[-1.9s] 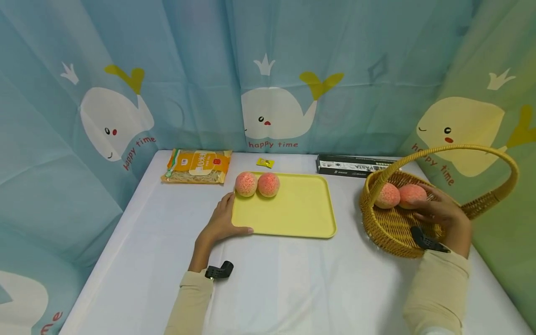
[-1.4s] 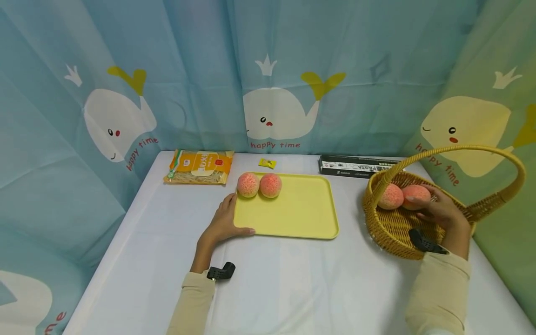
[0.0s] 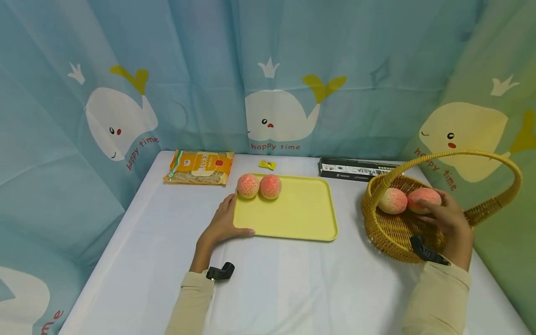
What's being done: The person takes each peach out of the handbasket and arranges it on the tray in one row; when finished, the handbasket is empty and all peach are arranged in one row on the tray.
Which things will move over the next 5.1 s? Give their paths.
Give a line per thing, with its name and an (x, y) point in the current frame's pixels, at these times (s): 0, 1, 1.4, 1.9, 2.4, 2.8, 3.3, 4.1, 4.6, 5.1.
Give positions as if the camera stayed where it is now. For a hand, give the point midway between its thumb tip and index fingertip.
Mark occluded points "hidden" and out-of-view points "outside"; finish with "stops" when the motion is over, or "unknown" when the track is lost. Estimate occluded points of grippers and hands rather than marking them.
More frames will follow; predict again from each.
pink peach: (424, 201) (437, 191) (438, 193) (434, 197) (415, 202) (388, 202) (361, 201) (323, 187) (304, 188) (297, 189)
right hand: (431, 194) (451, 186) (449, 188) (444, 194) (424, 200) (398, 201) (371, 200) (332, 183) (313, 184) (306, 185)

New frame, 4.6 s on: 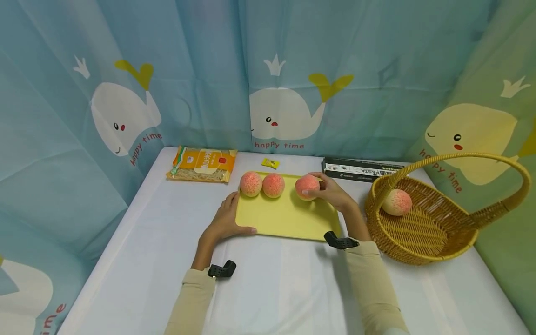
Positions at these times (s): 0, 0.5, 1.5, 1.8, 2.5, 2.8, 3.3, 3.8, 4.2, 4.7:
pink peach: (307, 187) (300, 188) stops
right hand: (316, 183) (308, 184) (304, 184) (305, 183) (305, 184) (305, 184) (306, 185) (308, 183) (315, 178) (329, 176)

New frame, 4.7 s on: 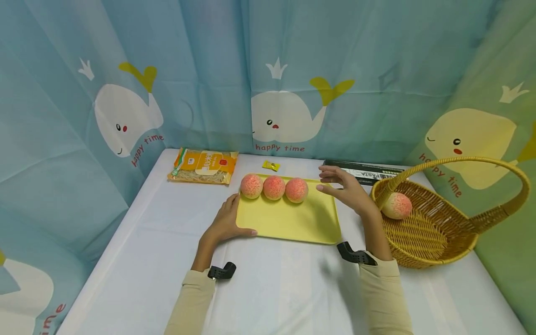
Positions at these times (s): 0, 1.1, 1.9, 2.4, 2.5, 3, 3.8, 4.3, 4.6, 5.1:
right hand: (329, 178) (404, 208) (423, 196) (420, 195) (417, 196) (410, 199) (403, 201) (405, 202) (406, 201) (413, 197)

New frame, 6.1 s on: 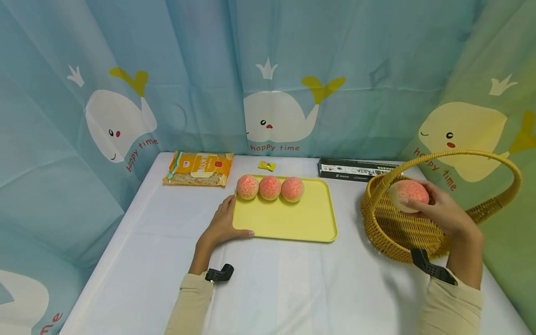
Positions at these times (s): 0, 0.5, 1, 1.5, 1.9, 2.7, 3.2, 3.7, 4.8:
pink and cream peach: (409, 195) (409, 208) (395, 217) (365, 207) (348, 196) (329, 190) (320, 192) stops
right hand: (417, 194) (413, 204) (398, 219) (369, 209) (351, 196) (336, 188) (328, 190) stops

